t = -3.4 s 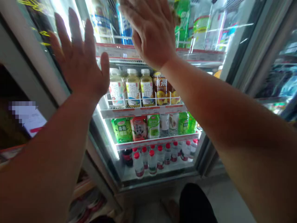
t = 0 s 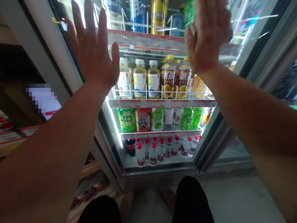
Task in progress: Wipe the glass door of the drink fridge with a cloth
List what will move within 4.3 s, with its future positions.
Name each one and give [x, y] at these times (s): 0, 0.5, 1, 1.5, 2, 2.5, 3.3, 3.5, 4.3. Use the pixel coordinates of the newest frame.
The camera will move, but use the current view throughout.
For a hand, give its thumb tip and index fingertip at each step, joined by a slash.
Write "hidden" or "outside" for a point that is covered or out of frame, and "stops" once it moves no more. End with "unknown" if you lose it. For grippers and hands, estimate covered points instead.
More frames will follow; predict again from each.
beige cleaning cloth: [228, 31] [218, 16] outside outside outside [168, 38] [241, 62] [222, 55] [227, 77]
left hand: [121, 47]/[104, 10] [119, 46]/[105, 10] [117, 47]/[104, 9] [117, 47]/[105, 10] [119, 44]/[105, 11] [117, 44]/[103, 16] [113, 46]/[103, 20] [116, 49]/[105, 18] [127, 99]/[120, 77]

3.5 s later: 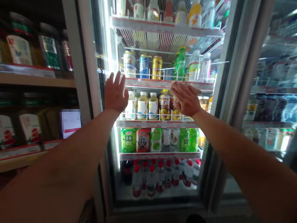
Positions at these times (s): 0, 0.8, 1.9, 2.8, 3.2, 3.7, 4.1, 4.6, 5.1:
beige cleaning cloth: [195, 91] [204, 104] [198, 118] [158, 109] [157, 109] [158, 115] [162, 120] [165, 118] [168, 122]
left hand: [129, 90]/[125, 75] [131, 120]/[129, 105] [132, 120]/[129, 106] [132, 120]/[129, 106] [131, 120]/[129, 107] [131, 120]/[129, 106] [131, 120]/[128, 106] [131, 122]/[128, 109] [130, 135]/[124, 124]
right hand: [176, 99]/[170, 86] [187, 104]/[185, 91] [182, 125]/[177, 117] [145, 120]/[134, 115] [145, 120]/[135, 115] [148, 127]/[137, 123] [153, 130]/[142, 126] [155, 128]/[145, 120] [153, 130]/[147, 119]

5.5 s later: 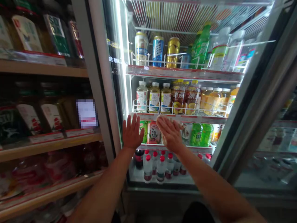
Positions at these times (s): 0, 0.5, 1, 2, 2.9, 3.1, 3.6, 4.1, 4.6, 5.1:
beige cleaning cloth: [177, 125] [196, 128] [215, 133] [207, 140] [167, 124] [163, 121] [141, 118] [141, 105] [143, 99] [152, 98]
left hand: [144, 128]/[139, 117] [144, 128]/[139, 117] [144, 127]/[139, 116] [144, 128]/[140, 116] [144, 128]/[141, 116] [144, 129]/[140, 116] [154, 128]/[152, 113] [148, 113]/[148, 101] [143, 107]/[147, 102] [150, 109]/[154, 98]
right hand: [163, 132]/[156, 123] [180, 133]/[176, 123] [199, 135]/[202, 125] [195, 140]/[197, 129] [154, 128]/[145, 121] [150, 127]/[141, 118] [153, 126]/[149, 112] [179, 117]/[181, 106] stops

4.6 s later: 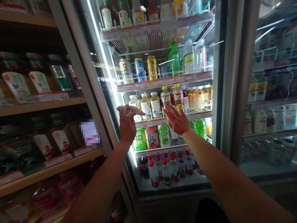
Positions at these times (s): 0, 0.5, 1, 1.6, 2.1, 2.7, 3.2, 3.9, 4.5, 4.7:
beige cleaning cloth: [131, 110] [140, 108] [131, 99] [136, 99] [139, 103] [155, 102] [152, 87] [141, 101] [141, 124] [127, 109]
left hand: [132, 117]/[136, 113] [140, 118]/[141, 107] [136, 109]/[138, 98] [141, 110]/[144, 98] [140, 114]/[146, 102] [153, 111]/[163, 102] [151, 98]/[160, 87] [142, 111]/[149, 102] [140, 131]/[152, 126] [129, 121]/[137, 111]
right hand: [168, 119]/[164, 110] [168, 119]/[164, 109] [168, 119]/[163, 109] [168, 119]/[164, 110] [178, 114]/[172, 106] unknown

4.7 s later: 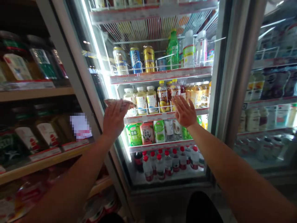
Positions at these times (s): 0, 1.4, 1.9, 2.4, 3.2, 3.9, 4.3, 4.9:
beige cleaning cloth: [119, 103] [119, 99] [116, 95] [117, 94] [123, 90] [148, 106] [138, 93] [155, 102]
left hand: [122, 115]/[131, 105] [132, 113]/[131, 101] [129, 109]/[128, 96] [130, 108]/[128, 96] [135, 103]/[135, 92] [150, 116]/[154, 107] [148, 106]/[149, 95] [156, 112]/[162, 105]

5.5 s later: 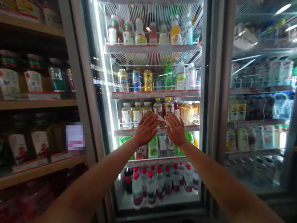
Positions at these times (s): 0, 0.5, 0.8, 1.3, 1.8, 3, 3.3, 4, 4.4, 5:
beige cleaning cloth: [157, 118] [154, 122] [161, 130] [173, 124] [171, 116] [163, 113] [163, 103] [158, 123] [160, 117] [154, 119]
left hand: [157, 130]/[161, 121] [149, 135]/[147, 120] [132, 137]/[132, 127] stops
right hand: [169, 125]/[166, 114] [153, 134]/[146, 125] [164, 128]/[158, 121] [169, 133]/[164, 124] [175, 122]/[168, 115] [166, 124]/[161, 115] [166, 114]/[161, 104] [161, 129]/[153, 124] [163, 126]/[157, 117] [160, 125]/[150, 119]

